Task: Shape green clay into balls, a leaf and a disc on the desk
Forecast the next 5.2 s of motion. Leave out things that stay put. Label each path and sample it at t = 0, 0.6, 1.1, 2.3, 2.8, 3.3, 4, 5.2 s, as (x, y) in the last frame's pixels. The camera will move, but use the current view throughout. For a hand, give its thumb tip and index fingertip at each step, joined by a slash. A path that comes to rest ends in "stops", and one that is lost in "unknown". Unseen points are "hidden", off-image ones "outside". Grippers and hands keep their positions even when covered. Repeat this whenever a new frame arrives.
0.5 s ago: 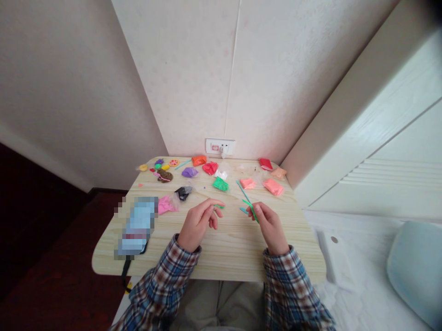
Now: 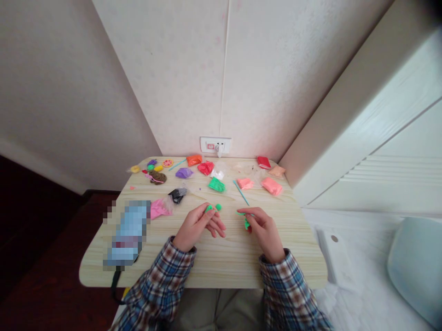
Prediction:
green clay lump shaped into a ball: (247, 222) (239, 214) (233, 203) hidden (225, 214) (225, 214) hidden (231, 211)
left hand: (218, 209)/(217, 217) (204, 202)/(207, 200) (200, 203)/(205, 203) (201, 204)/(202, 202) (208, 207)/(208, 209) (217, 209)/(220, 209) (215, 210)/(213, 210) (213, 196)/(217, 205)
right hand: (245, 213)/(238, 211) (238, 208)/(232, 205) (235, 203)/(227, 200) (244, 198)/(234, 207) (215, 217)/(218, 214) (214, 215)/(218, 214) (223, 212)/(226, 222) (229, 215)/(225, 200)

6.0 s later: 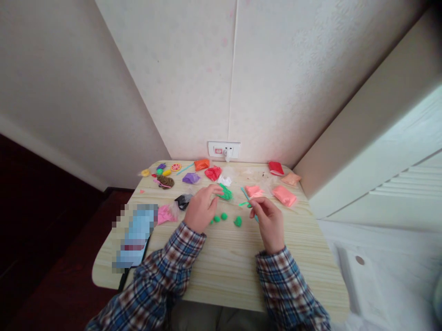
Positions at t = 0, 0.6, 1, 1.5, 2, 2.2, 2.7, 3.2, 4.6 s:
bag of green clay: (225, 192) (223, 194) (227, 199) (229, 198) (224, 201) (226, 205) (227, 212) (227, 217) (233, 184)
left hand: (220, 199)/(226, 192) (233, 201)/(233, 190) (238, 207)/(236, 193) (229, 190)/(238, 189) (225, 186)/(230, 198) (224, 186)/(228, 196) (229, 193)/(226, 203) (233, 202)/(229, 206) (212, 205)/(233, 189)
right hand: (252, 201)/(248, 204) (250, 195)/(248, 195) (238, 197)/(241, 195) (238, 201)/(233, 193) (234, 205)/(228, 195) (233, 202)/(236, 198) (238, 202)/(238, 214) (233, 205)/(237, 215) (215, 234)/(218, 199)

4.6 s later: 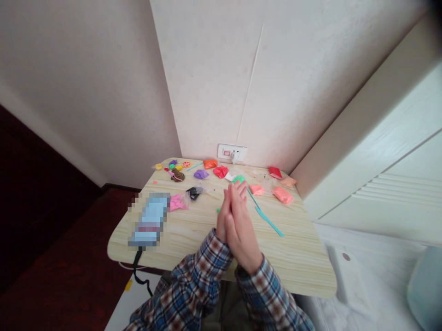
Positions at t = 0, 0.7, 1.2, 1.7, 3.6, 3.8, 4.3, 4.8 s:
green clay lump shaped into a ball: hidden hidden hidden hidden hidden (223, 216) (224, 212) (228, 205)
left hand: (226, 190)/(243, 179) (233, 200)/(260, 196) (254, 191)/(275, 189) (231, 189)/(241, 181) (200, 188)/(217, 181) (215, 194)/(228, 187) (228, 206)/(223, 183) (225, 205)/(227, 205)
right hand: (232, 208)/(234, 183) (240, 213)/(247, 186) (257, 206)/(252, 188) (236, 203)/(241, 176) (200, 218)/(202, 188) (211, 205)/(216, 181) (220, 213)/(225, 206) (226, 211)/(227, 201)

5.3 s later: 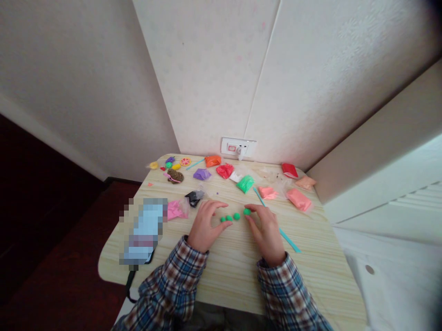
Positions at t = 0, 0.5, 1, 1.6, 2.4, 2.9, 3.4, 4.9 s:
left hand: (232, 221)/(229, 206) (232, 226)/(230, 208) (228, 223)/(227, 210) (236, 244)/(231, 208) (235, 252)/(231, 214) (233, 244)/(228, 210) (233, 244)/(229, 211) (229, 240)/(231, 213)
right hand: (248, 215)/(245, 208) (247, 217)/(243, 209) (247, 215)/(243, 211) (255, 224)/(249, 204) (249, 232)/(244, 211) stops

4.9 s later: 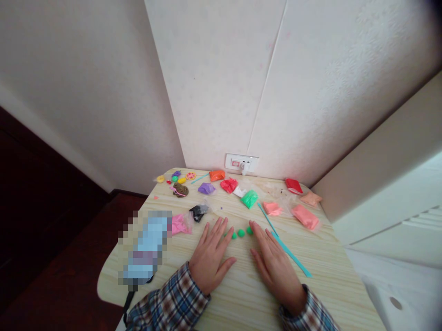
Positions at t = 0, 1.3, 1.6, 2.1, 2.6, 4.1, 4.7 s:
left hand: (234, 258)/(236, 229) (227, 249)/(230, 225) (225, 248)/(231, 230) (228, 251)/(235, 231) (229, 252)/(235, 231) (228, 244)/(226, 220) (206, 234)/(210, 222)
right hand: (253, 249)/(253, 225) (255, 250)/(253, 227) (253, 252)/(250, 228) (255, 252)/(250, 228) (252, 254)/(245, 230) stops

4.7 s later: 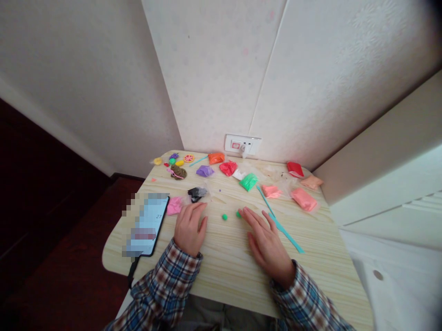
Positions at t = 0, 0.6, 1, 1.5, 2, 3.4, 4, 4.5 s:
small green clay ball: hidden (187, 243) (223, 218) (233, 214) stops
left hand: (203, 215)/(207, 204) (195, 236)/(188, 234) (223, 219)/(226, 209) (230, 220)/(240, 201) (229, 219)/(240, 202) (236, 220)/(239, 208) unknown
right hand: (252, 233)/(242, 211) (252, 235)/(242, 212) (252, 234)/(241, 213) (251, 233)/(242, 212) (251, 233)/(242, 211) (250, 233)/(242, 211) (252, 218)/(249, 201) (250, 216)/(245, 205)

